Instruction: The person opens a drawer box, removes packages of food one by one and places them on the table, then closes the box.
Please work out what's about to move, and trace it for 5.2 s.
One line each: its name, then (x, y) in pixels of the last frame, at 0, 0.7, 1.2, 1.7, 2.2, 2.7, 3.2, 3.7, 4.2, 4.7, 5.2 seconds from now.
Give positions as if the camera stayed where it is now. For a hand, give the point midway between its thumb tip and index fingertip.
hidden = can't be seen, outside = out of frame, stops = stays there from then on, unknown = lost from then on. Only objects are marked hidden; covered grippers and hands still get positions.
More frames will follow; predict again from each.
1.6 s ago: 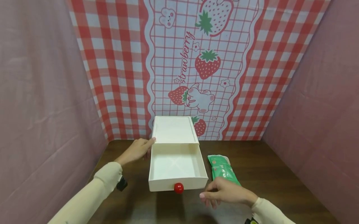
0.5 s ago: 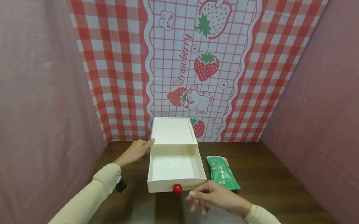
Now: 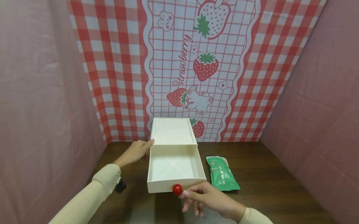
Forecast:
white top drawer with red knob: (176, 172) (176, 172) (175, 172) (175, 172) (174, 171) (174, 167) (174, 165) (174, 163) (174, 161) (174, 159) (173, 156)
right hand: (186, 195) (179, 192) (178, 192) (178, 191) (177, 190) (177, 184) (177, 181) (176, 178) (175, 174) (175, 169) (175, 165)

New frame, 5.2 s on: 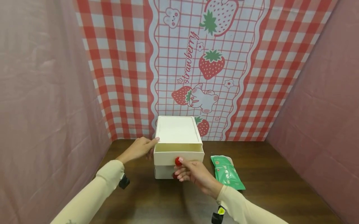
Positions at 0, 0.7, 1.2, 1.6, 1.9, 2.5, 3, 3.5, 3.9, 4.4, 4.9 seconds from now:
right hand: (180, 163) (180, 159) (180, 157) (180, 157) (180, 156) (180, 155) (180, 155) (180, 154) (180, 153) (180, 153) (180, 161)

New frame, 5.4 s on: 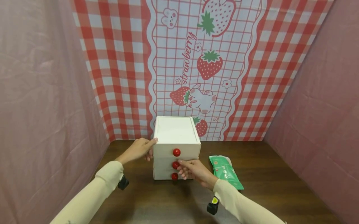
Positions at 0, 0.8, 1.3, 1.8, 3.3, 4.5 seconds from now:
white middle drawer with red knob: (174, 164) (175, 164) (175, 164) (175, 164) (175, 167) (177, 174)
right hand: (182, 165) (179, 166) (177, 166) (177, 166) (178, 173) (178, 179)

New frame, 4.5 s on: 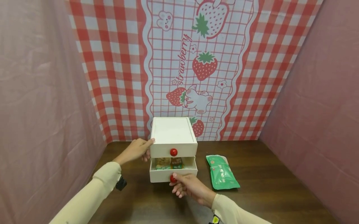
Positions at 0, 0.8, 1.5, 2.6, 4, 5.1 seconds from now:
white middle drawer with red knob: (173, 172) (174, 175) (174, 178) (174, 184) (175, 188) (175, 187)
right hand: (175, 179) (175, 183) (176, 187) (177, 195) (178, 203) (186, 178)

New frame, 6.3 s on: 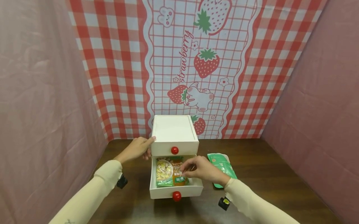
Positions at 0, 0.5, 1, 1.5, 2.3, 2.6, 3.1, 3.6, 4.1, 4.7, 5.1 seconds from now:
green and orange soup packet: (172, 172) (172, 172) (172, 172) (171, 172) (168, 165) (168, 163) (170, 165) (173, 172) (176, 167) (181, 164) (187, 160)
right hand: (185, 173) (185, 180) (185, 182) (182, 183) (182, 172) (183, 167) (186, 163) (188, 160) (191, 156) (197, 153) (205, 149)

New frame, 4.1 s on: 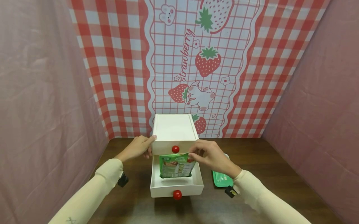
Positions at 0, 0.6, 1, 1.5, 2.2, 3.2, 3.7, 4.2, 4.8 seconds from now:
green and orange soup packet: (176, 166) (182, 162) (187, 159) (193, 156) (203, 154) (214, 153) (219, 152) (223, 154) (229, 156)
right hand: (192, 155) (198, 152) (205, 148) (212, 146) (222, 144) (232, 144) (238, 143) (240, 145) (244, 147)

